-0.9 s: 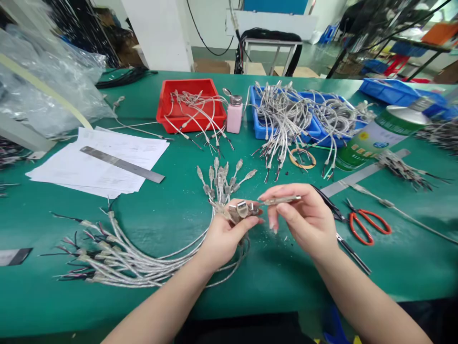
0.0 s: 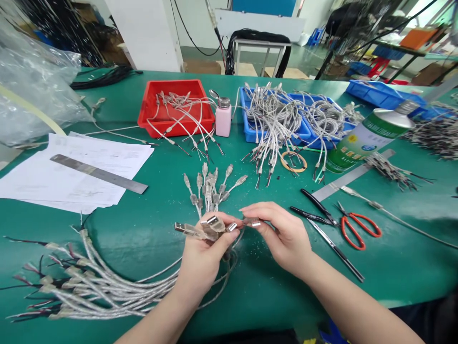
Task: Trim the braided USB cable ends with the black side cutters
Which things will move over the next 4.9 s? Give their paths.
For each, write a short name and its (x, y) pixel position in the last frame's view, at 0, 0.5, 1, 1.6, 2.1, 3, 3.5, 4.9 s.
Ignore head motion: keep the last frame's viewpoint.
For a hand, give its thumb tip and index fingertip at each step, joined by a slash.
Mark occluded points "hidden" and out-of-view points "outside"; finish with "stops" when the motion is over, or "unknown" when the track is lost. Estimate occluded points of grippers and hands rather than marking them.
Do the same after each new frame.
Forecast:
bunch of silver braided USB cables: (220, 229) (223, 232) (227, 241) (233, 246) (231, 238) (239, 242) (240, 247) (245, 248)
left hand: (237, 228)/(234, 224) (238, 229)/(235, 226) (242, 235)/(241, 236) (248, 242)/(251, 247) (249, 237)/(250, 235) (249, 243)/(251, 243) (247, 246)/(255, 246) (245, 248)/(252, 248)
right hand: (256, 221)/(244, 218) (250, 233)/(246, 223) (243, 241)/(243, 236) (240, 252)/(242, 248) (255, 232)/(259, 229) (242, 247)/(252, 244) (243, 252)/(250, 246) (249, 255)/(256, 252)

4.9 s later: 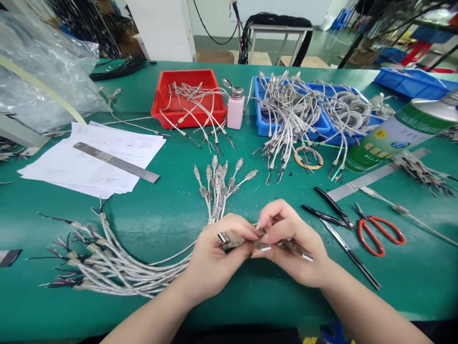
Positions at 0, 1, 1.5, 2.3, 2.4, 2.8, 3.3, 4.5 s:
bunch of silver braided USB cables: (254, 243) (260, 242) (265, 245) (267, 245) (268, 244) (264, 229) (242, 239) (256, 251)
bunch of silver braided USB cables: (218, 195) (218, 195) (218, 195) (218, 195) (218, 195) (218, 195) (222, 196) (243, 223)
left hand: (254, 242)/(261, 243) (243, 229)/(256, 216) (250, 233)/(255, 230) (252, 233)/(260, 237) (252, 233)/(260, 237) (264, 245)/(270, 222) (221, 205)/(217, 191) (242, 238)/(234, 196)
right hand: (258, 250)/(266, 248) (255, 241)/(246, 228) (253, 250)/(257, 247) (253, 251)/(263, 248) (253, 252)/(263, 250) (289, 209)/(297, 192) (255, 230)/(250, 224) (268, 200)/(244, 198)

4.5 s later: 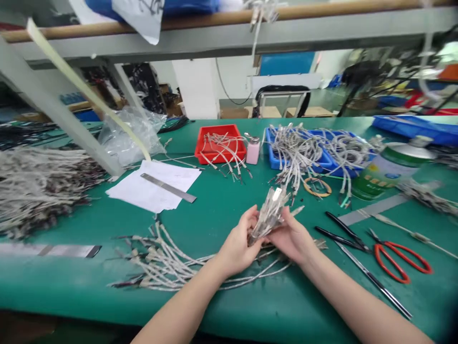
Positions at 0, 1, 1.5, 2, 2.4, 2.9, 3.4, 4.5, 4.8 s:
bunch of silver braided USB cables: (265, 222) (295, 214) (292, 214) (289, 214) (269, 210) (261, 209) (261, 208) (264, 213) (260, 209)
right hand: (282, 207)/(265, 208) (279, 224)/(272, 221) unknown

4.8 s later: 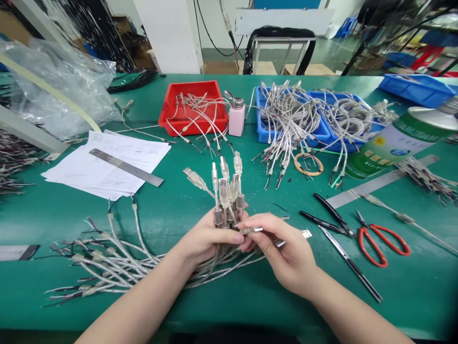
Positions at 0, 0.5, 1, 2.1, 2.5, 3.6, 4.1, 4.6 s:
bunch of silver braided USB cables: (228, 212) (223, 208) (221, 207) (240, 222) (227, 217) (222, 220) (224, 219) (235, 222)
left hand: (246, 237)/(246, 218) (241, 225)/(241, 212) (239, 225)/(238, 205) (258, 241)/(255, 227) (247, 233)/(243, 219) (245, 234)/(239, 218) (239, 226)/(239, 217) (253, 230)/(250, 222)
right hand: (257, 236)/(242, 228) (253, 248)/(234, 241) (252, 248)/(232, 243) (280, 212)/(280, 201) (268, 223)/(259, 210) (263, 230)/(246, 225) (262, 229)/(248, 221) (257, 238)/(254, 216)

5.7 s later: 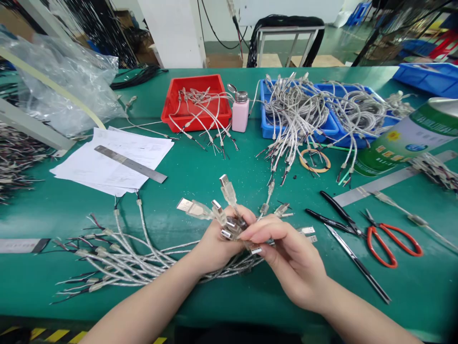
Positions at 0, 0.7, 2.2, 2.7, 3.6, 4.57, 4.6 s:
bunch of silver braided USB cables: (235, 227) (236, 234) (240, 228) (240, 226) (237, 229) (234, 237) (234, 237)
left hand: (258, 244)/(251, 227) (262, 248)/(257, 235) (260, 250)/(254, 231) (253, 244)/(248, 226) (256, 248)/(252, 238) (257, 247)/(257, 239) (257, 246)/(257, 239)
right hand: (262, 246)/(253, 244) (249, 249)/(249, 241) (258, 238)/(259, 232) (257, 244)/(248, 228) (253, 250)/(262, 252) (261, 246)/(257, 249) (261, 246)/(257, 248)

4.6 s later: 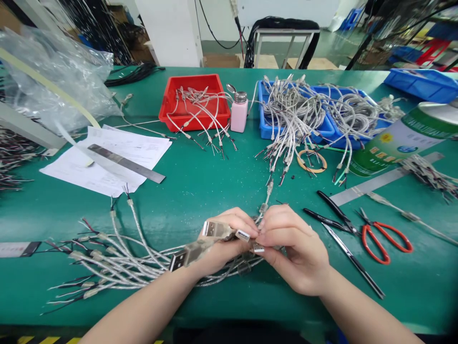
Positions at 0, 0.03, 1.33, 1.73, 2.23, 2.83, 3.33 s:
bunch of silver braided USB cables: (236, 237) (236, 237) (246, 244) (246, 245) (247, 242) (248, 241) (250, 238)
left hand: (259, 246)/(259, 239) (259, 246)/(259, 239) (271, 251)/(271, 245) (270, 245)/(269, 245) (267, 241)/(266, 239) (254, 229)/(262, 227) (250, 229)/(262, 230)
right hand: (264, 246)/(260, 248) (263, 245)/(260, 248) (261, 251)/(264, 252) (260, 251)/(262, 254) (254, 247)/(263, 246) (254, 244)/(250, 233) (267, 230)/(254, 227)

